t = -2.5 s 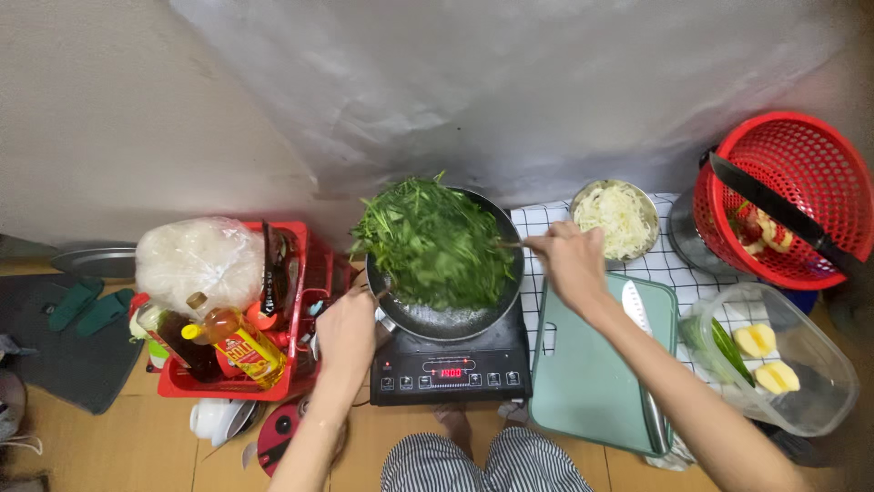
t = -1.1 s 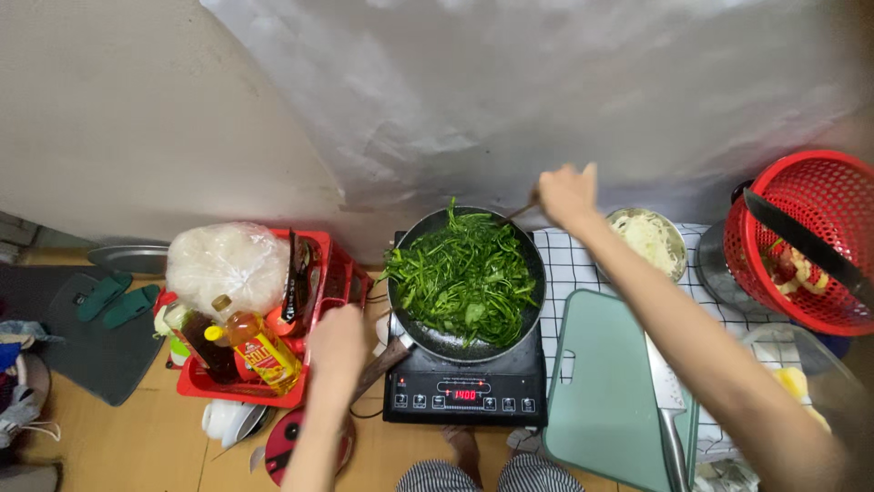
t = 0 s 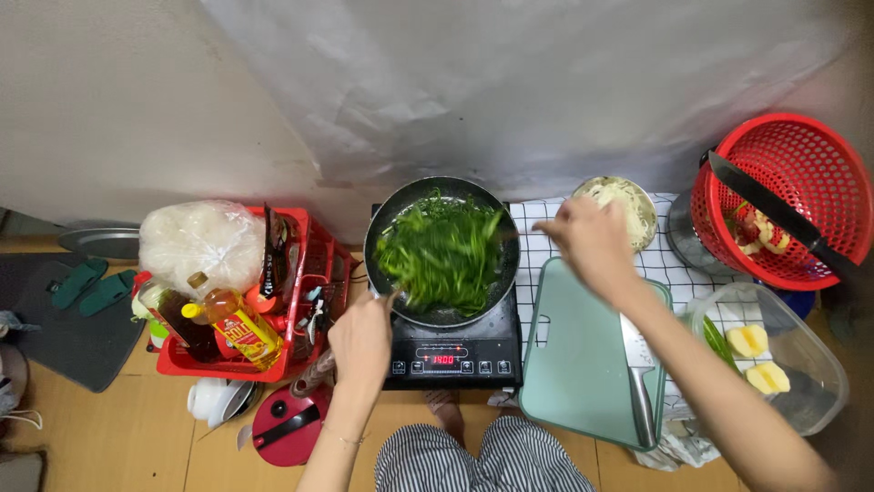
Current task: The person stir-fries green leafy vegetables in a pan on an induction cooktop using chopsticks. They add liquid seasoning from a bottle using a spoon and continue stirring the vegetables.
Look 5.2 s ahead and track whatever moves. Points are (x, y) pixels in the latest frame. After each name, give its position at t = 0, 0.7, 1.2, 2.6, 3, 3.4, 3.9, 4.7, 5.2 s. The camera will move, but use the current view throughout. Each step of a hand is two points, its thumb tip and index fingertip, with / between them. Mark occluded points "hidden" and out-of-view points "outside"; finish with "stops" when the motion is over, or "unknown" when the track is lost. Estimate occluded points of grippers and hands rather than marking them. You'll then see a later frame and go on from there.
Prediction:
wooden chopstick: (526, 231) (501, 248) (505, 230) (522, 228) (520, 226) (533, 216) (527, 217) (505, 239) (526, 226)
wooden chopstick: (393, 297) (388, 284) (390, 260) hidden (361, 270) (362, 268) (364, 265) (380, 279) (350, 281)
left hand: (389, 299)/(383, 304) (346, 292)/(347, 292) (385, 262)/(380, 262) (360, 273)/(362, 276) (338, 277)/(338, 280) (340, 281)/(340, 282) (330, 268)/(331, 270) (367, 288)/(361, 291) (321, 290)/(318, 295)
right hand: (544, 232)/(533, 225) (528, 237)/(518, 235) (514, 230)/(510, 228) (548, 224)/(547, 227) (546, 223)/(535, 224) (543, 223)/(535, 222) (558, 208)/(552, 209) (521, 240)/(515, 235) (551, 220)/(537, 215)

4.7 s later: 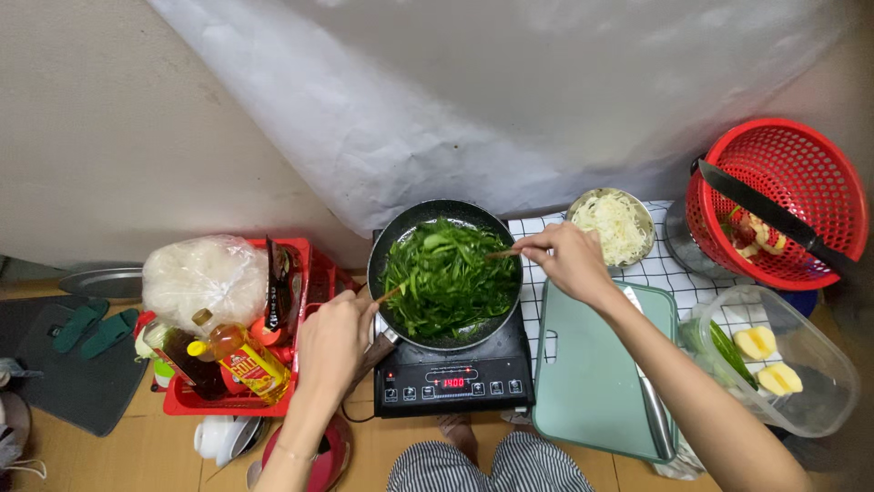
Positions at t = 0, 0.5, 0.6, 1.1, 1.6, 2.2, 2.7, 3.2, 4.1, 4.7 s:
green leafy vegetables: (447, 277) (444, 274) (443, 274) (441, 272) (448, 275) (461, 260) (431, 274) (432, 274) (446, 264) (448, 287)
wooden chopstick: (508, 251) (527, 238) (523, 228) (535, 234) (511, 247) (522, 226) (527, 248) (530, 266) (513, 238) (494, 276)
wooden chopstick: (388, 295) (358, 298) (366, 283) (361, 298) (407, 288) (422, 289) (394, 281) (365, 315) (385, 286) (372, 301)
left hand: (376, 305)/(369, 307) (330, 308)/(327, 314) (341, 297)/(334, 305) (331, 301)/(331, 302) (398, 295)/(393, 296) (415, 301)/(413, 298) (372, 295)/(367, 301) (343, 321)/(341, 318) (371, 300)/(371, 298) (341, 326)/(337, 310)
right hand: (523, 252)/(517, 247) (552, 231)/(537, 226) (548, 224)/(537, 220) (567, 224)/(551, 222) (519, 245)/(514, 247) (549, 231)/(541, 223) (468, 296)/(458, 272) (561, 263)/(545, 259) (543, 242)/(537, 237) (511, 288)/(506, 272)

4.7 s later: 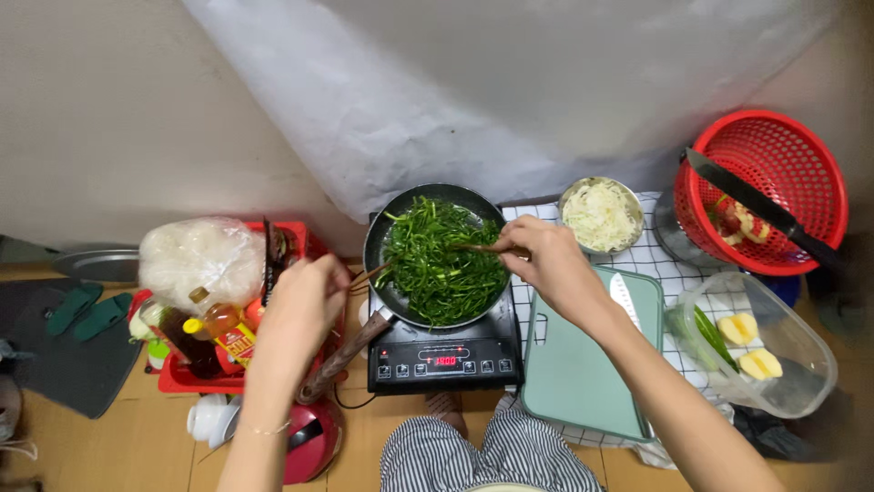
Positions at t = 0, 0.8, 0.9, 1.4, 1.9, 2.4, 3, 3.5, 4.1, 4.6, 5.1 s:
green leafy vegetables: (442, 261) (438, 265) (438, 265) (438, 264) (422, 267) (422, 263) (421, 251) (423, 264) (436, 256) (440, 244) (411, 259)
wooden chopstick: (486, 249) (543, 242) (528, 253) (528, 255) (530, 221) (520, 273) (528, 217) (497, 248) (503, 257) (531, 228) (488, 239)
wooden chopstick: (369, 275) (578, 213) (545, 234) (535, 250) (546, 199) (526, 265) (534, 206) (504, 236) (507, 254) (535, 225) (491, 233)
left hand: (339, 297)/(335, 282) (365, 348)/(336, 330) (369, 367)/(345, 357) (364, 351)/(351, 343) (358, 351)/(346, 340) stops
right hand: (502, 260)/(498, 245) (552, 209)/(545, 219) (536, 228)/(526, 232) (546, 242)/(536, 247) (532, 200)/(531, 203) (537, 254)/(524, 262) (550, 192)/(532, 203) (500, 223)/(490, 232) (521, 245)/(510, 249) (556, 214)/(546, 218) (487, 215)/(476, 228)

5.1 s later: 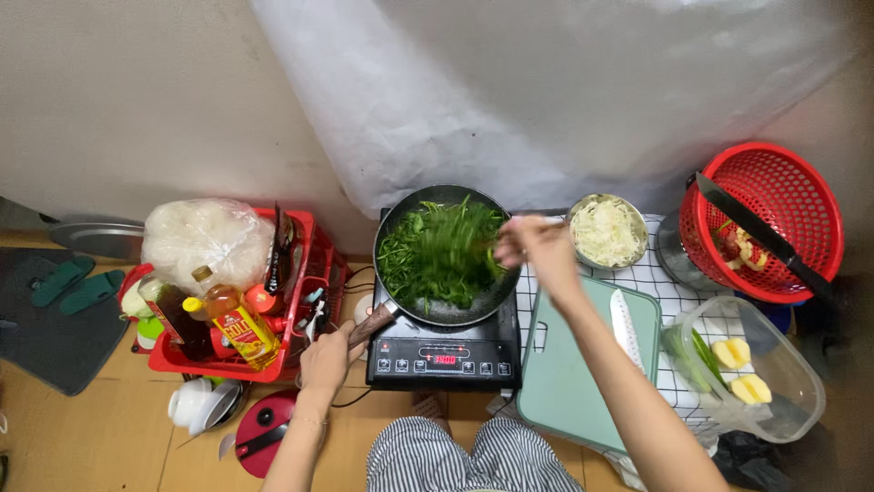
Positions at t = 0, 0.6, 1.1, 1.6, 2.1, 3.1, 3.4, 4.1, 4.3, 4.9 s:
wooden chopstick: (516, 241) (490, 281) (529, 229) (511, 237) (545, 205) (509, 291) (511, 285) (500, 247) (515, 243) (487, 270)
wooden chopstick: (520, 235) (493, 277) (536, 215) (516, 233) (549, 201) (512, 282) (516, 276) (505, 239) (519, 236) (490, 266)
right hand: (518, 217)/(505, 229) (475, 271)/(471, 273) (536, 208)/(534, 211) (528, 217)/(518, 228) (570, 187)/(558, 198) (534, 274)/(512, 280) (522, 269)/(512, 272) (517, 221)/(503, 236) (544, 220)/(528, 229) (496, 266)/(483, 269)

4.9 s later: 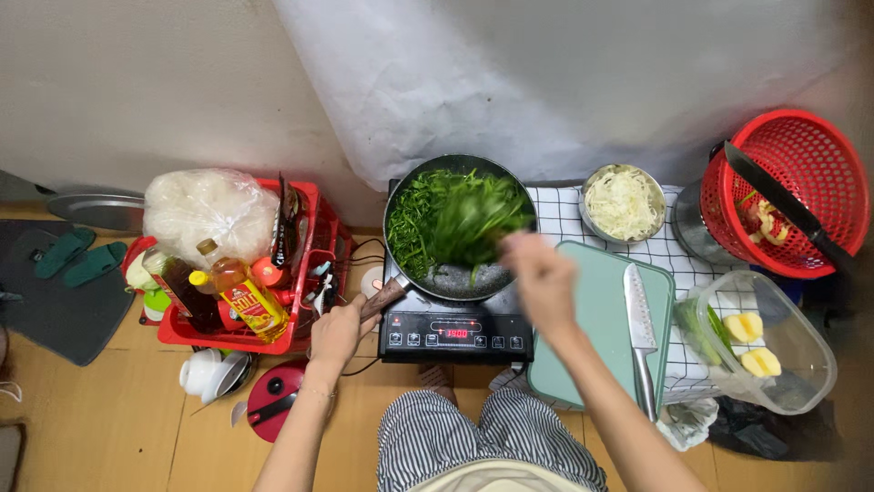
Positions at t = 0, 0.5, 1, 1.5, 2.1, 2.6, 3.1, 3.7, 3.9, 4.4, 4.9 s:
green leafy vegetables: (460, 221) (458, 225) (453, 232) (455, 227) (452, 231) (465, 245) (459, 225) (456, 230) (455, 235) (456, 222) (457, 224)
wooden chopstick: (507, 243) (564, 175) (499, 187) (558, 176) (566, 169) (475, 184) (505, 152) (525, 184) (534, 198) (468, 260) (491, 228)
wooden chopstick: (509, 239) (567, 152) (499, 182) (561, 169) (560, 148) (474, 178) (506, 146) (527, 176) (537, 190) (471, 257) (493, 224)
right hand: (517, 239)/(502, 242) (588, 120)/(574, 144) (521, 153)/(509, 173) (602, 133)/(579, 157) (581, 120)/(570, 141) (467, 160)/(463, 179) (528, 120)/(516, 135) (457, 273)/(460, 275) (518, 189)/(508, 203) (447, 262)/(445, 254) (452, 249)/(447, 251)

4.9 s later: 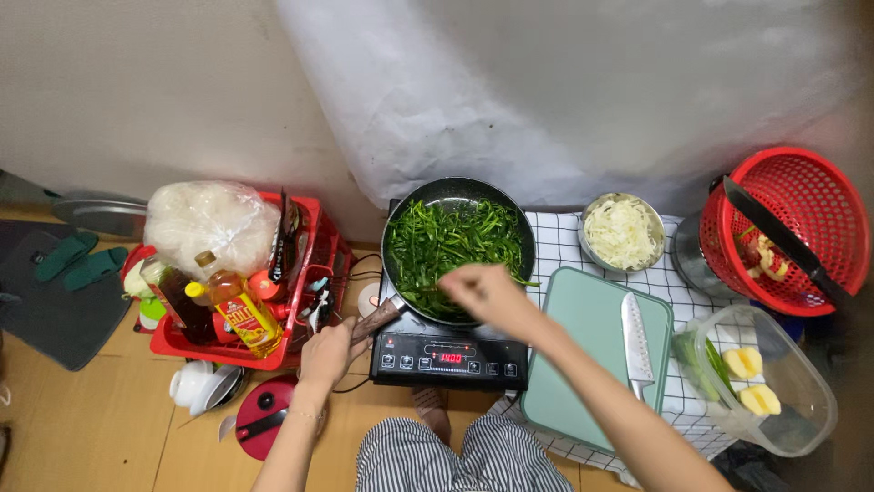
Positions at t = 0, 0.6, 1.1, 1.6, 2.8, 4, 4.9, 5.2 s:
wooden chopstick: (490, 256) (512, 226) (514, 209) hidden (531, 243) (564, 294) (548, 261) (475, 310)
wooden chopstick: (492, 252) (515, 220) (517, 205) hidden (534, 239) (565, 279) (550, 253) (472, 305)
right hand: (448, 279)/(443, 279) (532, 198)/(518, 212) (542, 183)/(535, 190) (518, 179)/(502, 203) (567, 228)/(563, 230) (592, 272)/(571, 275) (572, 254)/(550, 251) (476, 345)/(473, 325)

